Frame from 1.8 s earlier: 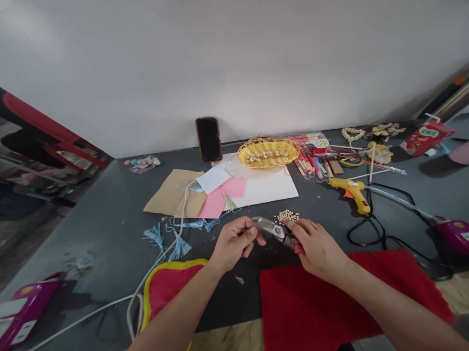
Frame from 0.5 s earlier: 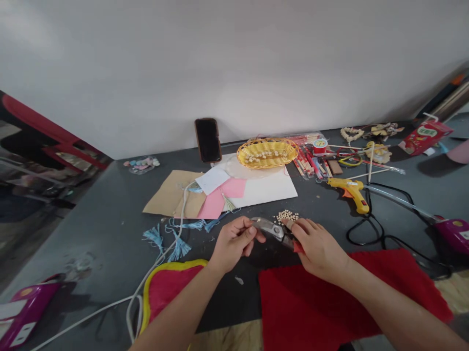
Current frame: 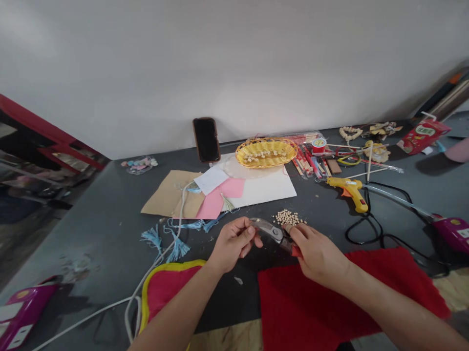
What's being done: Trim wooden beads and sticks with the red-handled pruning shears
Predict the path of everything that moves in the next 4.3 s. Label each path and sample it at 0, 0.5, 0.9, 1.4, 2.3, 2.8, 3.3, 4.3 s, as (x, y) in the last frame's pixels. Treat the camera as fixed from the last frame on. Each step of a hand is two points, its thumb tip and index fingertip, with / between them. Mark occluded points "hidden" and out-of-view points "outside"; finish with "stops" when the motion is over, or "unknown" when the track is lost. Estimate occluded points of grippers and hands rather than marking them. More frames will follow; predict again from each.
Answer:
red-handled pruning shears: (282, 239) (281, 239) (280, 240) (281, 239) (280, 236) (287, 227) (324, 193) (334, 187)
thin wooden stick: (247, 232) (246, 234) (246, 232) (248, 233) (249, 233) (248, 237) (262, 215) (291, 174)
left hand: (258, 226)/(251, 235) (255, 232)/(254, 237) (257, 226)/(256, 233) (256, 228)/(256, 236) (260, 223)/(258, 231) (259, 220)/(256, 226) (279, 216)/(277, 218) (295, 179)/(292, 180)
right hand: (302, 250)/(282, 229) (298, 249)/(279, 227) (297, 254)/(280, 230) (297, 251)/(280, 230) (294, 245)/(282, 230) (292, 240)/(288, 236) (316, 198)/(311, 192) (325, 193)/(319, 187)

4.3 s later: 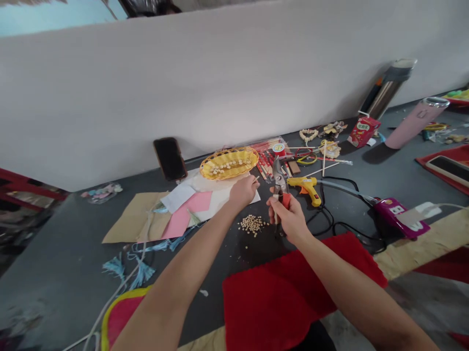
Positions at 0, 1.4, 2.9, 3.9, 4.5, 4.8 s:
red-handled pruning shears: (281, 190) (260, 208) (249, 231) (249, 232) (248, 235) (249, 237)
thin wooden stick: (254, 181) (208, 240) (210, 233) stops
left hand: (257, 185)/(257, 187) (212, 225)/(221, 222) (217, 227)/(220, 228) (218, 227)/(221, 229) (218, 228)/(220, 232) (219, 230)/(219, 239)
right hand: (271, 197)/(271, 191) (255, 223)/(256, 227) (261, 233)/(256, 235) (259, 238)/(252, 236) (262, 239)/(252, 233) (263, 242)/(246, 224)

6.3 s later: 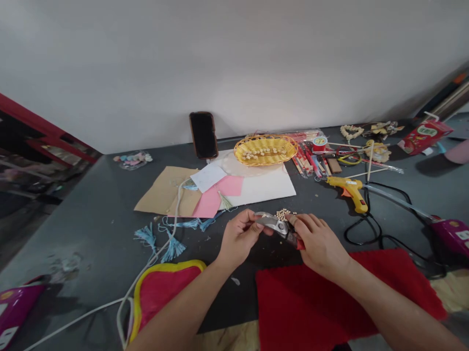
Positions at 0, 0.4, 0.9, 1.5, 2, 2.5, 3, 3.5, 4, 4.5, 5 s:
left hand: (266, 221)/(260, 226) (267, 224)/(260, 229) (266, 223)/(261, 228) (266, 220)/(263, 224) (265, 222)/(258, 229) (265, 221)/(263, 226) (265, 223)/(262, 228) (266, 224)/(262, 231) (264, 230)/(263, 236) (267, 222)/(262, 226) (266, 224)/(264, 230)

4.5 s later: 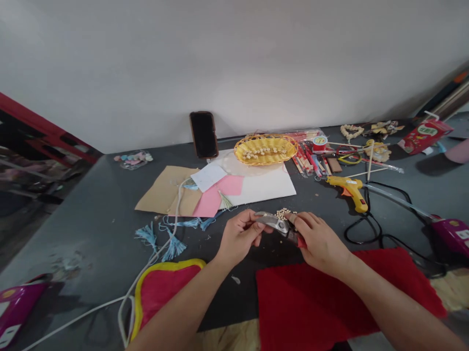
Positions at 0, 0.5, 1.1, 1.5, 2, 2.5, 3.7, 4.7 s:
red-handled pruning shears: (288, 231) (286, 234) (290, 222) (304, 206) (301, 204) (312, 200) (301, 203) (306, 204)
thin wooden stick: (256, 223) (255, 225) (255, 225) (259, 225) hidden hidden (251, 229) (246, 226)
left hand: (267, 221)/(262, 226) (266, 223)/(263, 229) (264, 218)/(261, 224) (270, 224)/(266, 226) (256, 178)/(263, 174) (276, 200)/(278, 200) (257, 215)/(263, 212) (252, 213)/(255, 211)
right hand: (303, 238)/(284, 220) (302, 241)/(284, 226) (300, 230)/(287, 213) (302, 214)/(298, 199) (301, 215)/(295, 203) (309, 207)/(303, 201) (302, 209)/(309, 215) (308, 222)/(304, 216)

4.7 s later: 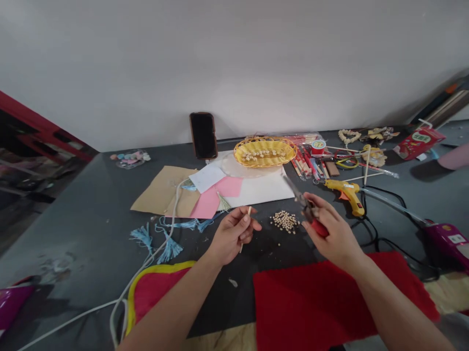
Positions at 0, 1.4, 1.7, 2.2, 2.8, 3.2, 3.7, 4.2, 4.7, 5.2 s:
red-handled pruning shears: (306, 207) (280, 230) (281, 232) (284, 238) stops
left hand: (252, 216)/(254, 213) (255, 220)/(257, 220) (255, 221)/(256, 223) (258, 227)/(257, 230) (258, 227)/(255, 231) (258, 227)/(257, 231) (258, 225)/(250, 229) (258, 228)/(251, 233) (259, 226)/(252, 232) (259, 229)/(254, 236)
right hand: (307, 225)/(304, 219) (296, 239)/(285, 235) (297, 241)/(285, 229) (298, 247)/(281, 226) (298, 247)/(281, 224) (300, 247)/(282, 229) (298, 246)/(281, 223) (299, 248)/(281, 227) (298, 247)/(281, 223) (299, 250)/(280, 228)

